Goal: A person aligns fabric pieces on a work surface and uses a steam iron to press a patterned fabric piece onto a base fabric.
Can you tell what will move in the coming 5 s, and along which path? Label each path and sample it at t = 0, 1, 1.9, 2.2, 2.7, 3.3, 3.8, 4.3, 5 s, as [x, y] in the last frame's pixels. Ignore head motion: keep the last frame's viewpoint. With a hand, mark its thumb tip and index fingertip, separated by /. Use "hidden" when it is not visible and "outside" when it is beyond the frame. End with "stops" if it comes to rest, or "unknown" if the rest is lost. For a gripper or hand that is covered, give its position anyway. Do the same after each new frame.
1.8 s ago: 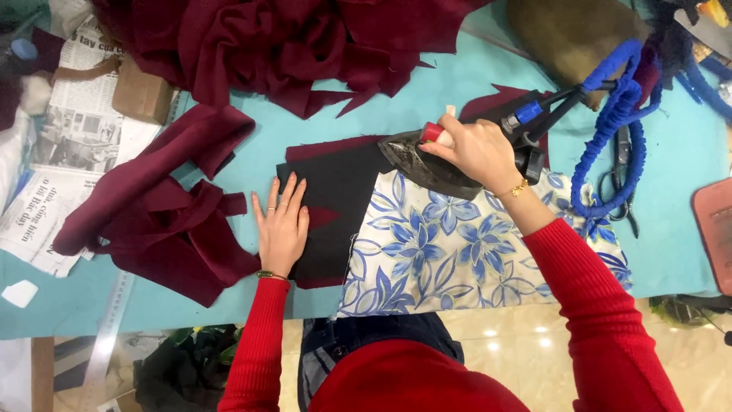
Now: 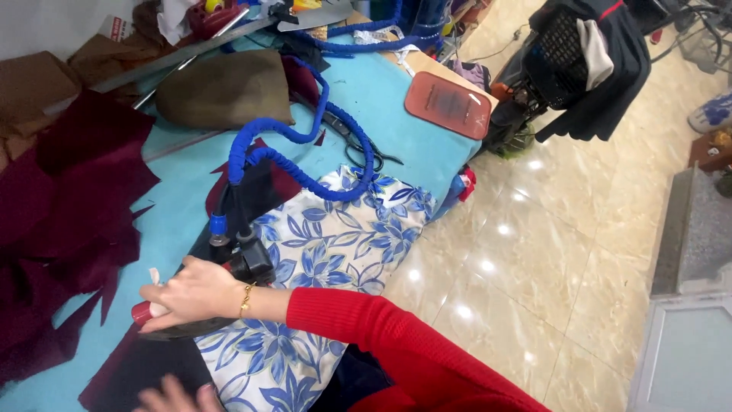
steam iron with blue hose: [206, 295] [204, 296] [204, 292] [200, 295] [205, 293] [234, 328] outside outside outside
right hand: [142, 330]/[163, 293] [142, 337]/[158, 305] [144, 335]/[157, 300] [143, 335]/[152, 302] [146, 337]/[165, 323] [205, 357]/[204, 319] outside outside outside

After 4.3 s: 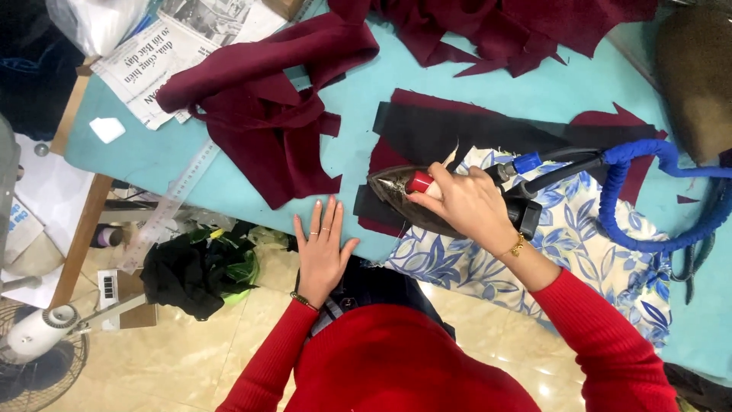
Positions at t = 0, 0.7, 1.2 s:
steam iron with blue hose: [448, 199] [466, 230] [441, 220]
left hand: [360, 236]/[342, 202] [312, 195]/[302, 182] [311, 194]/[302, 184]
right hand: [413, 199]/[432, 180] [433, 233]/[450, 214] [404, 230]/[419, 205]

